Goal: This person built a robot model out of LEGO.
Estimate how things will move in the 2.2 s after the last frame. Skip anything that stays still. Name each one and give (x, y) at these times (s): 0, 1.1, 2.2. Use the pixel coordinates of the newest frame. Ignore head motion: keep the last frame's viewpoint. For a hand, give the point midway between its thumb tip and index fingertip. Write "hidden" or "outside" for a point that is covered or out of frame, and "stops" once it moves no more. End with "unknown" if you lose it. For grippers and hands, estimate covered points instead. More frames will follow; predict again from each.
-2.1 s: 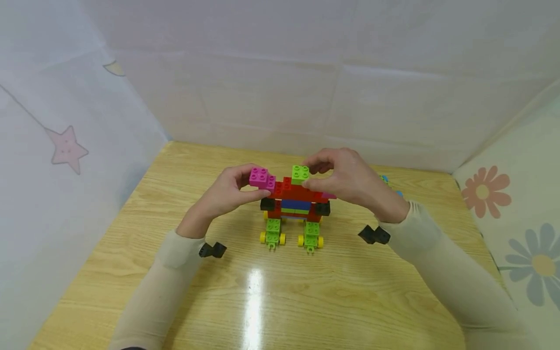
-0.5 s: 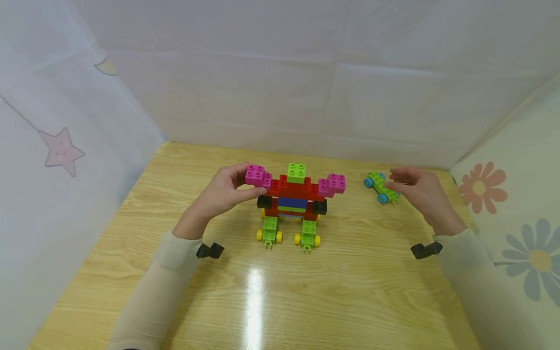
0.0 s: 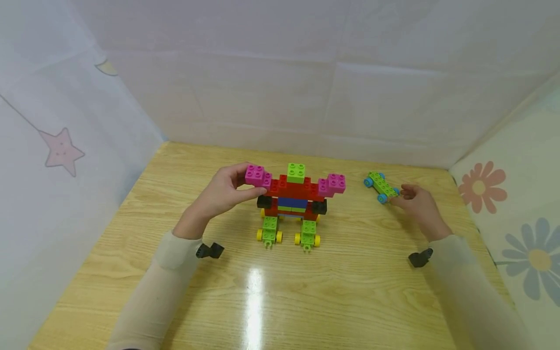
green LEGO car base with blue wheels: (382, 187) (385, 185) (356, 155)
right hand: (388, 190) (385, 193) (357, 163)

